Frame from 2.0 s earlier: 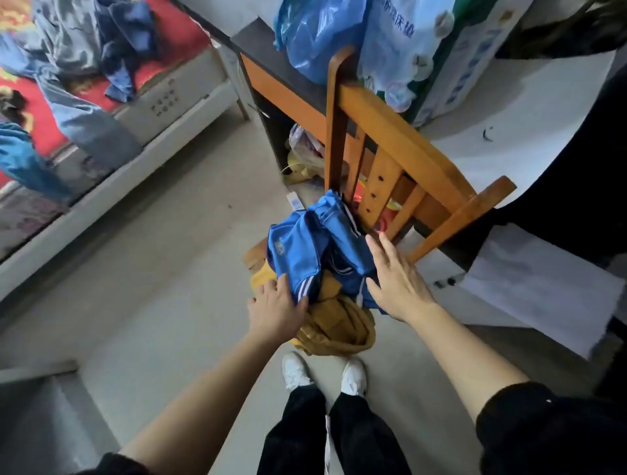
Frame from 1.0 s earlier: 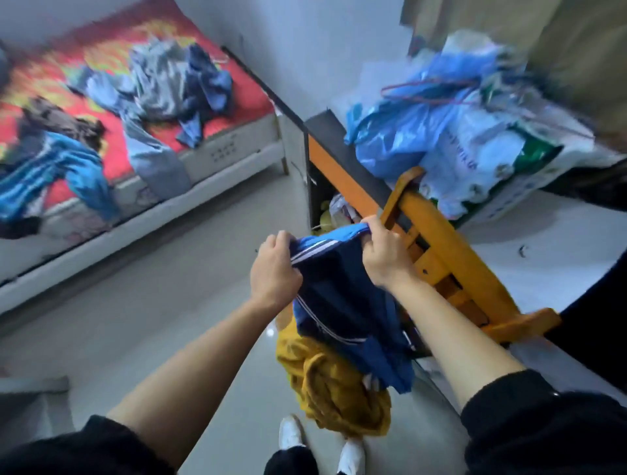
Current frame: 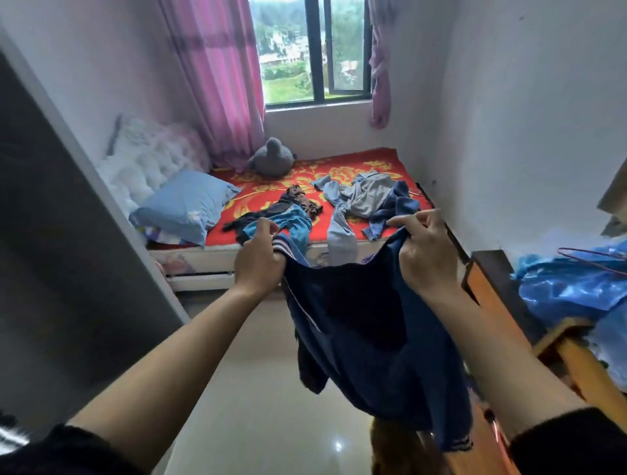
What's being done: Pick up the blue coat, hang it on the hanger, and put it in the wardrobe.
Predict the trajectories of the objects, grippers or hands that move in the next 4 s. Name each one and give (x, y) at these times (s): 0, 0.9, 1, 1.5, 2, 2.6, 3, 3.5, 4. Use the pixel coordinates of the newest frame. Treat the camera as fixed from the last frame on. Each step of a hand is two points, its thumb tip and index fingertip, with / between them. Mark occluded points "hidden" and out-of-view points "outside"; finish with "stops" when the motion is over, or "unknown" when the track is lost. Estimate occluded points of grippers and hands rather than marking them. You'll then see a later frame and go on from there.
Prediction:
blue coat with striped trim: (372, 333) (8, 313) (0, 308) outside outside outside outside outside outside
left hand: (271, 250)/(275, 229) outside outside outside outside outside outside outside outside
right hand: (412, 238)/(391, 223) (40, 253)/(71, 239) (27, 253)/(54, 241) outside/(16, 157) outside outside outside outside outside

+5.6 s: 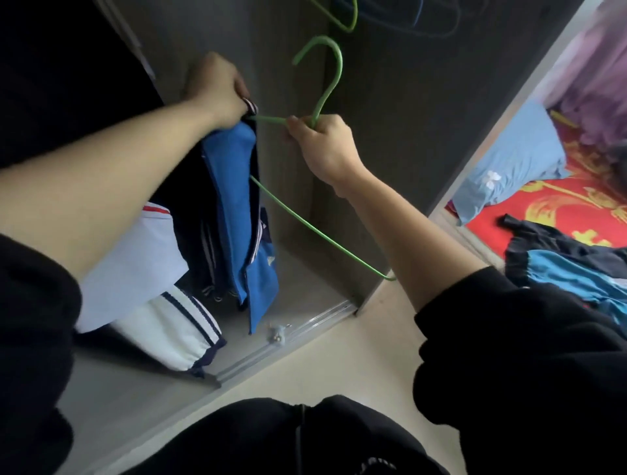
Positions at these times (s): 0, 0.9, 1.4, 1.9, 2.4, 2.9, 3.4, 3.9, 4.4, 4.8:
blue coat with striped trim: (235, 215) (254, 214) (252, 211) (275, 241) (328, 246) (330, 215) (312, 186) (299, 156) (230, 136) (233, 95)
light green wire hanger: (313, 166) (324, 129) (358, 111) (275, 154) (330, 146) (321, 68) outside outside outside outside
left hand: (244, 105)/(243, 97) (241, 61)/(245, 72) (260, 37)/(265, 53) (202, 103)/(206, 109) (295, 138)/(297, 149) (298, 77)/(290, 76) (239, 24)/(241, 26) outside outside (216, 99)/(218, 89)
right hand: (293, 117)/(286, 141) (296, 196)/(304, 188) (274, 233)/(301, 233) (403, 162)/(396, 175) (379, 152)/(376, 146) (352, 147)/(360, 107) (387, 51)/(421, 68) outside outside (273, 96)/(282, 116)

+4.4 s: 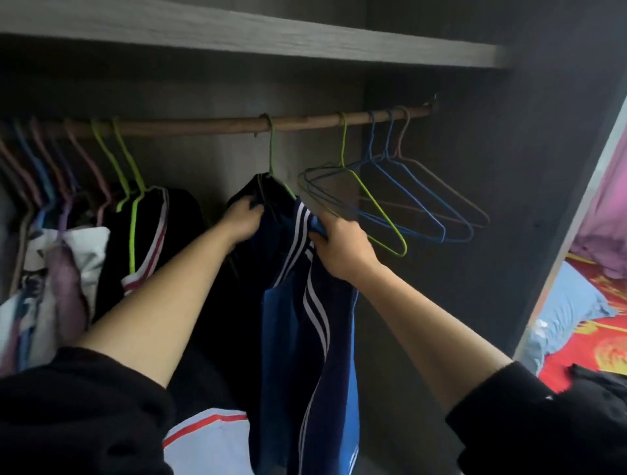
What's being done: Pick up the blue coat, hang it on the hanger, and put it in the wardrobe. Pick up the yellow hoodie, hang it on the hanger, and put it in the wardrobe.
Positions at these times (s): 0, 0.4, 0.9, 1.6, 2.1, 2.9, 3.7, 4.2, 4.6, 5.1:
blue coat with striped trim: (299, 328) (303, 293) (282, 309) stops
left hand: (261, 204)/(258, 199) (296, 305)/(294, 294) (331, 459)/(333, 447) outside unknown
right hand: (312, 233)/(318, 230) (347, 305)/(353, 318) outside unknown

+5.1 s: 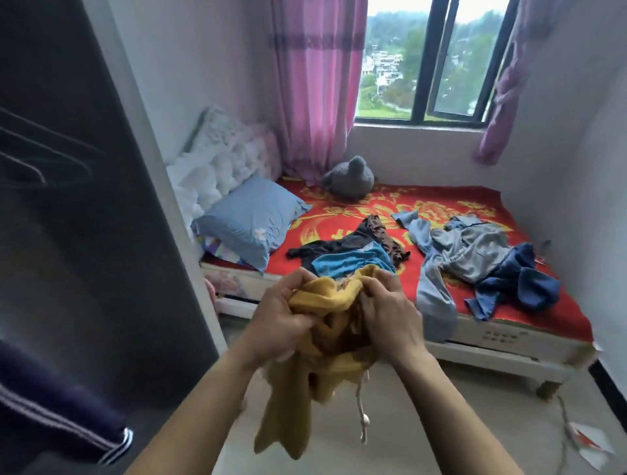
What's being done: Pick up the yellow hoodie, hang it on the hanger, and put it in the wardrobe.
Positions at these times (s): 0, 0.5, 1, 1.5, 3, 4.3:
yellow hoodie: (318, 343) (282, 306) (167, 319) (3, 320) (130, 327) (146, 295)
blue wire hanger: hidden outside outside outside (180, 270) (190, 291)
left hand: (321, 315)/(326, 295) (190, 287)/(200, 291) (76, 255)/(84, 273) outside (76, 263)/(66, 278) (101, 201)/(110, 228)
right hand: (357, 293)/(363, 270) (296, 207)/(296, 212) (158, 230)/(154, 216) outside (200, 256)/(196, 271) (173, 273)/(186, 291)

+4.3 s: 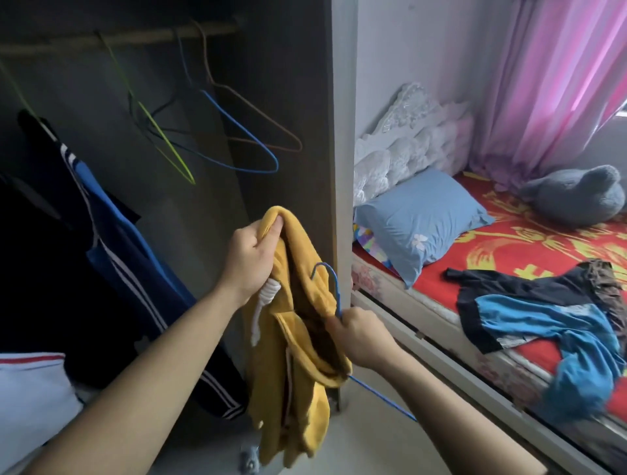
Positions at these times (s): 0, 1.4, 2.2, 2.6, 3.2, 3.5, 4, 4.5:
yellow hoodie: (294, 343) (292, 318) (321, 320) (329, 322) (344, 333) (347, 346) (335, 351) (331, 356)
blue wire hanger: (338, 328) (362, 244) (339, 213) (349, 226) (345, 244) (330, 259) (336, 291) (356, 294)
left hand: (280, 216)/(281, 246) (329, 196)/(312, 227) (276, 202)/(265, 241) (290, 209)/(276, 244) (319, 228)/(307, 246) (311, 239)/(310, 251) (339, 296)/(323, 292) (355, 301)/(347, 289)
right hand: (327, 308)/(335, 332) (359, 249)/(388, 219) (379, 297)/(397, 299) (395, 294)/(406, 291) (409, 342)/(411, 332) (432, 323)/(444, 287) (414, 319)/(404, 313) (365, 324)/(362, 303)

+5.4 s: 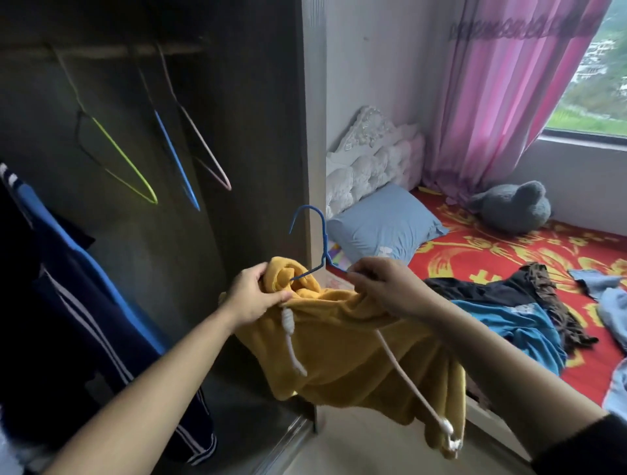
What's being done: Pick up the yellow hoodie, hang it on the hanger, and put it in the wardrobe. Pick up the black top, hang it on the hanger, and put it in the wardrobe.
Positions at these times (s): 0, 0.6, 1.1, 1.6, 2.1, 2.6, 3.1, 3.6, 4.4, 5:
yellow hoodie: (348, 348) (241, 337) (88, 292) (77, 242) (91, 235) (91, 235) hidden hidden hidden hidden
blue wire hanger: (323, 262) (198, 220) (72, 154) (7, 89) (18, 112) hidden hidden hidden hidden hidden
left hand: (296, 295)/(283, 273) (186, 244)/(170, 236) (26, 198)/outside (13, 203)/outside (14, 207)/(2, 174) (201, 264)/(193, 233) (456, 313)/(444, 285) (531, 304)/(523, 281) (501, 304)/(503, 293) (489, 323)/(489, 314)
right hand: (347, 272)/(345, 277) (207, 243)/(186, 239) (78, 187)/(50, 178) (12, 129)/outside (94, 193)/(101, 176) (258, 304)/(266, 279) (514, 352)/(532, 329) (595, 346)/(609, 326) (542, 327)/(550, 325) (528, 325)/(524, 327)

